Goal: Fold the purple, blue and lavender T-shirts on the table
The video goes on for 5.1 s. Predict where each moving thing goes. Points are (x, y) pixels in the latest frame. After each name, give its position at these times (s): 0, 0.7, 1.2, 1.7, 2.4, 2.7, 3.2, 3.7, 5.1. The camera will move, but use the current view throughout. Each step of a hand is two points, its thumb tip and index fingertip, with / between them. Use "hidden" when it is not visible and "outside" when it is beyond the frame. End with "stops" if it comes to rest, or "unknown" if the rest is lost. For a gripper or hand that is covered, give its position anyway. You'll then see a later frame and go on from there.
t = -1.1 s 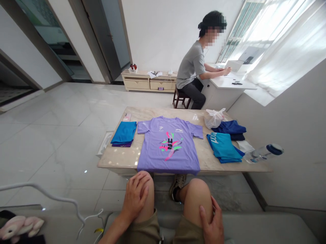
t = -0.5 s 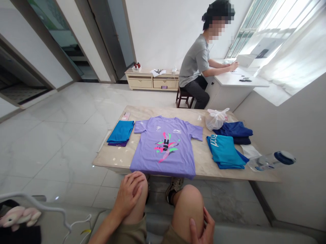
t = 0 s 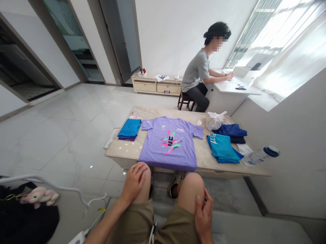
lavender T-shirt: (170, 141) (170, 141) (170, 141) (170, 141) (169, 144) (169, 145) (167, 147) stops
left hand: (144, 172)/(149, 167) (119, 183)/(124, 172) (123, 175)/(125, 166) (157, 151)/(156, 147) (158, 157)/(156, 153) (157, 150)/(157, 148) (154, 152)/(153, 152) (153, 152)/(153, 150) (149, 143)/(148, 142)
right hand: (199, 197)/(203, 190) (207, 206)/(213, 195) (208, 196)/(211, 186) (179, 154)/(179, 151) (181, 158)/(180, 156) (182, 154)/(180, 150) (180, 156)/(180, 155) (201, 149)/(204, 146) (183, 148)/(184, 145)

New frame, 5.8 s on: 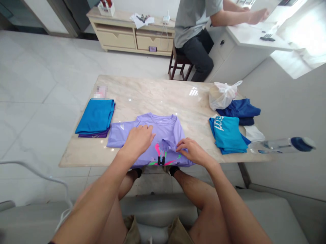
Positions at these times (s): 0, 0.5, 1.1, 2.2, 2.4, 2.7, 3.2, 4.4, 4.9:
left hand: (154, 134)/(151, 131) (151, 143)/(149, 140) (152, 154)/(152, 151) (138, 142)/(138, 137) (151, 146)/(151, 140) (152, 150)/(152, 141) (148, 149)/(147, 143) (144, 147)/(138, 133) (142, 150)/(139, 133)
right hand: (180, 150)/(177, 151) (165, 145)/(167, 142) (168, 142)/(167, 140) (177, 148)/(176, 148) (190, 139)/(189, 139) (208, 138)/(208, 138) (216, 133)/(215, 130) (195, 143)/(195, 144) (195, 143)/(199, 145)

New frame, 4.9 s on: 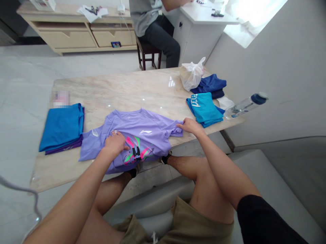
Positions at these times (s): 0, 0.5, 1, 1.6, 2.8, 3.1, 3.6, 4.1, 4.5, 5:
lavender T-shirt: (137, 138) (139, 137) (139, 138) (140, 138) (136, 141) (137, 141) (136, 141) (144, 140) (143, 136) (137, 129)
left hand: (127, 148)/(119, 133) (129, 155)/(123, 136) (129, 153)/(125, 136) (128, 152)/(126, 136) (112, 150)/(110, 143) (92, 146)/(81, 144) (96, 143)/(93, 146) (134, 142)/(133, 135) (130, 133)/(126, 122) (122, 113)/(118, 103)
right hand: (178, 125)/(183, 127) (183, 118)/(189, 117) (178, 116)/(182, 116) (179, 119)/(183, 120) (151, 123)/(154, 129) (158, 128)/(158, 123) (156, 134)/(157, 123) (159, 136)/(159, 125) (155, 127)/(155, 117) (147, 108)/(147, 99)

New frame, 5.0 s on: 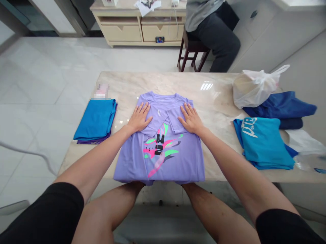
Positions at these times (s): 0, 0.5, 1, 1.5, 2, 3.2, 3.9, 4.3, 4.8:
lavender T-shirt: (162, 139) (160, 155) (160, 155) (163, 128) (161, 156) outside (157, 158) (160, 156) (168, 162)
left hand: (151, 118)/(150, 106) (141, 145)/(143, 135) (140, 134)/(136, 133) (137, 81)/(131, 80) (111, 185)/(115, 174) outside outside outside (203, 160)/(199, 154)
right hand: (179, 118)/(181, 107) (185, 143)/(183, 135) (186, 136)/(188, 131) (206, 85)/(205, 82) (217, 177)/(211, 173) outside/(186, 240) (181, 155)/(176, 151) (204, 158)/(198, 152) (223, 148)/(215, 142)

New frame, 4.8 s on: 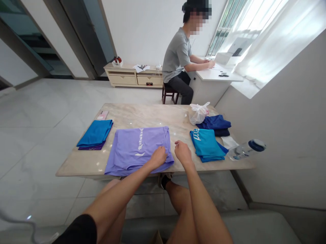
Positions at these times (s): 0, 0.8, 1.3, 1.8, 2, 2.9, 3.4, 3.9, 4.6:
lavender T-shirt: (140, 150) (145, 152) (135, 153) (130, 154) (130, 154) (120, 127) (110, 133) (123, 133) (129, 137)
left hand: (166, 155)/(166, 152) (170, 156)/(170, 157) (148, 157)/(150, 153) (123, 156)/(125, 154) (128, 151)/(126, 150) (115, 125)/(117, 125) (110, 122)/(107, 124) (123, 130)/(122, 128) (127, 130)/(128, 127)
right hand: (178, 146)/(176, 144) (170, 143)/(172, 148) (157, 134)/(158, 135) (132, 139)/(132, 142) (149, 145)/(148, 148) (146, 122)/(149, 123) (145, 117)/(150, 123) (145, 118)/(152, 118) (146, 129)/(151, 119)

